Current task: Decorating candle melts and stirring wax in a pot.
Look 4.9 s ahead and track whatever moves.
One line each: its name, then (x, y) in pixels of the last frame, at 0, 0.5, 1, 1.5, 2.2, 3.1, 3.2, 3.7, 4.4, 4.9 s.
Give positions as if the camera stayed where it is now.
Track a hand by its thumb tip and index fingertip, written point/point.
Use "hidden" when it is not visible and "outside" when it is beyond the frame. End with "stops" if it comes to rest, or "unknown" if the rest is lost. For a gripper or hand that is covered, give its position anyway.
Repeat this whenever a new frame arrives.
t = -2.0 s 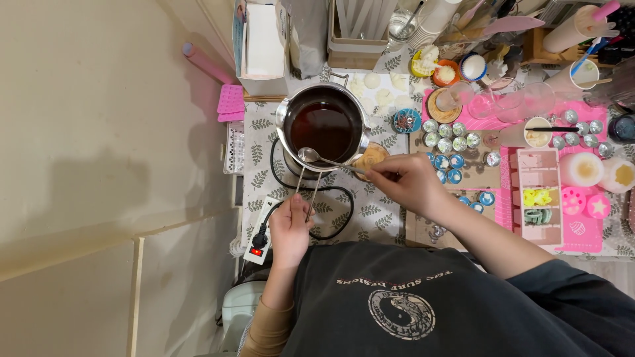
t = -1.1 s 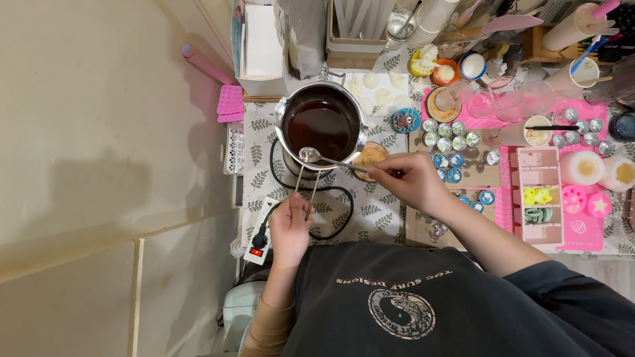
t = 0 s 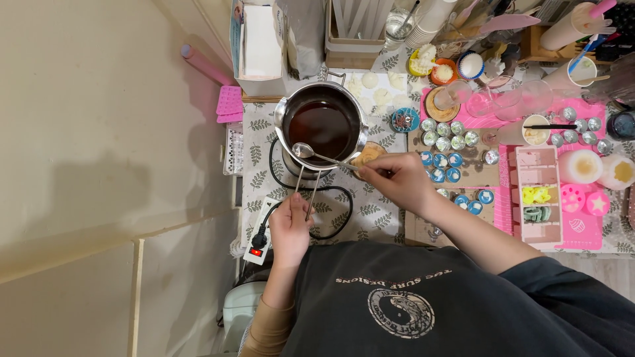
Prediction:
stainless steel melting pot: (321, 126) (320, 123) (317, 123) (318, 126) (308, 128) (310, 124) (315, 124) (325, 123) stops
long metal spoon: (334, 161) (337, 153) (335, 161) (337, 162) (408, 126) (433, 104) (408, 99) (344, 109) (357, 100) (352, 137)
right hand: (363, 171)/(365, 172) (366, 163)/(371, 164) (364, 172)/(367, 172) (369, 174)/(369, 173) (443, 147)/(438, 148) (456, 126)/(458, 128) (445, 119)/(448, 120) (371, 119)/(383, 120) (386, 108)/(400, 109) (385, 140)/(391, 139)

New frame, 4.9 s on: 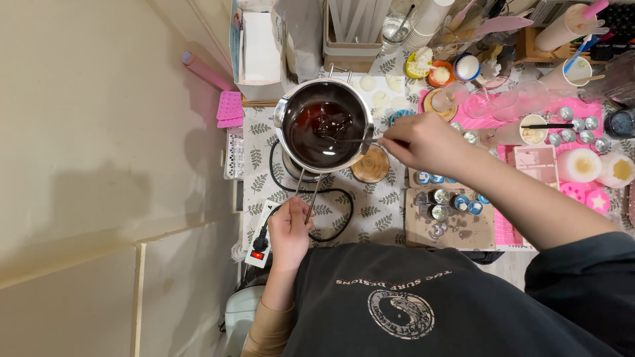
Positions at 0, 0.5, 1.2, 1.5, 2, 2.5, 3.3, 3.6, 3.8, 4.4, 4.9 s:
long metal spoon: (352, 141) (344, 155) (362, 114) (359, 141) (344, 158) (359, 129) (345, 158) (340, 159) (353, 137) (359, 146) (348, 159)
right hand: (385, 144)/(391, 142) (379, 159)/(382, 161) (390, 128)/(402, 128) (389, 147)/(398, 147) (375, 166)/(380, 170) (389, 139)/(395, 142) (370, 164)/(375, 167) (372, 168)/(374, 169) (385, 146)/(390, 147) (390, 154)/(392, 153) (381, 166)/(385, 170)

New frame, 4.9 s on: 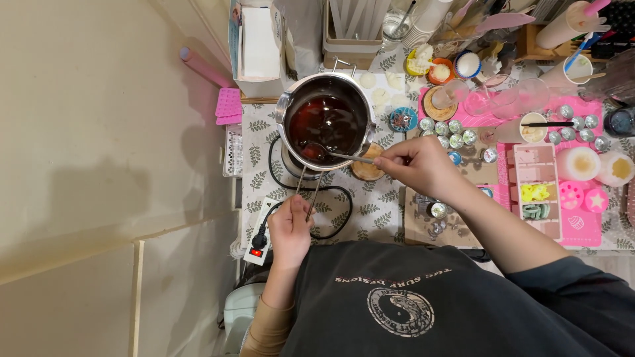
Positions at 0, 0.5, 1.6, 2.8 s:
long metal spoon: (346, 157) (357, 135) (348, 158) (345, 167)
right hand: (379, 164)/(383, 167) (388, 147)/(393, 146) (380, 166)/(386, 172) (379, 183)/(383, 181)

